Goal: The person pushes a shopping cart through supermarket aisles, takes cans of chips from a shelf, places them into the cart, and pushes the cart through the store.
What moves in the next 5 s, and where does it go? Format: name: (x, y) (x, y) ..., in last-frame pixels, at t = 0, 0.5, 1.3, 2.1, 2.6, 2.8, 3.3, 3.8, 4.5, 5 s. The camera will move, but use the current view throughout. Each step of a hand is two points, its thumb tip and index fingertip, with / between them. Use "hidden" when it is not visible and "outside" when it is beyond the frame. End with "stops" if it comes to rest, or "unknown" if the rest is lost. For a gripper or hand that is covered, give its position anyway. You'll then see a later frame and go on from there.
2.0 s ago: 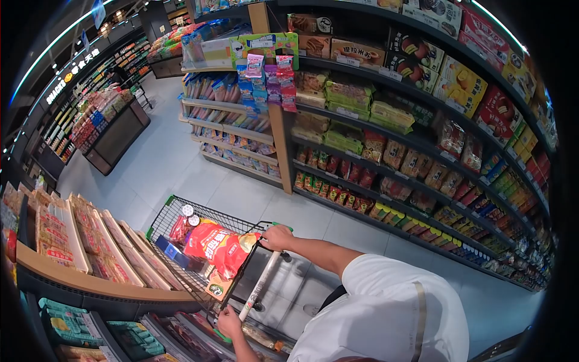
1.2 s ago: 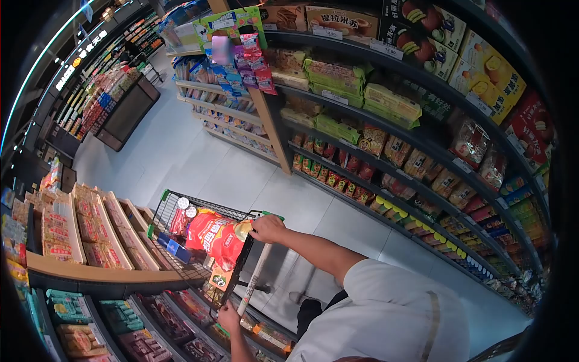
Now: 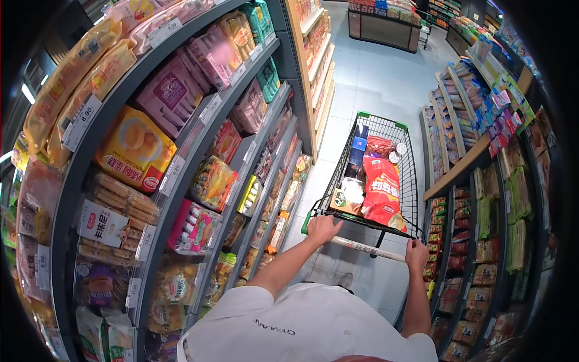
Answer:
shopping cart with groceries: (373, 181) (377, 210) (375, 252) (373, 300) (349, 325) (338, 334) (327, 346) (329, 361) outside outside
left hand: (342, 223)/(331, 226) (327, 245)/(317, 243) (308, 276)/(297, 276) (303, 324)/(292, 323) (286, 341)/(278, 337) (278, 348)/(271, 343) (271, 355)/(264, 350) outside outside outside
right hand: (411, 238)/(413, 243) (399, 268)/(399, 271) (383, 298)/(385, 301) (382, 337)/(383, 337) (362, 360)/(364, 359) outside outside outside outside outside

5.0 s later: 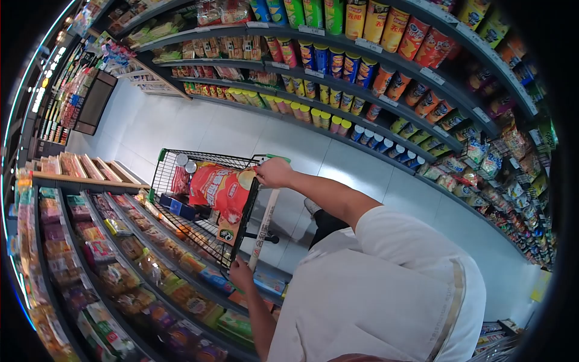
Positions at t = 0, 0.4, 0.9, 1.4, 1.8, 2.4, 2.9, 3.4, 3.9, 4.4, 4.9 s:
shopping cart with groceries: (210, 197) (230, 217) (262, 216) (282, 219) (289, 248) (310, 285) (334, 287) (365, 284) (376, 306) (385, 323) (396, 330)
left hand: (238, 256)/(244, 263) (259, 273)/(259, 277) (286, 276)/(285, 281) (316, 276)/(314, 281) (324, 290)/(323, 293) (343, 314)/(340, 315) (358, 319)/(354, 321) (384, 317)/(379, 319) (396, 326)/(393, 328) (399, 338)/(395, 340) (406, 345)/(402, 346)
right hand: (260, 179)/(263, 177) (292, 200)/(299, 196) (317, 197)/(321, 194) (344, 194)/(346, 191) (360, 210)/(363, 205) (385, 239)/(389, 234) (402, 253)/(405, 249) (421, 254)/(424, 250) (427, 260)/(427, 255) (436, 279)/(438, 274) (440, 288)/(442, 281)

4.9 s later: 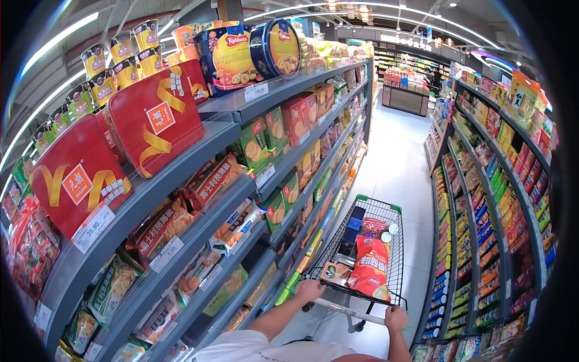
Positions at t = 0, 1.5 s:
shopping cart with groceries: (365, 255) (333, 311)
left hand: (325, 287)/(317, 289) (291, 344)/(284, 343)
right hand: (390, 308)/(392, 312) outside

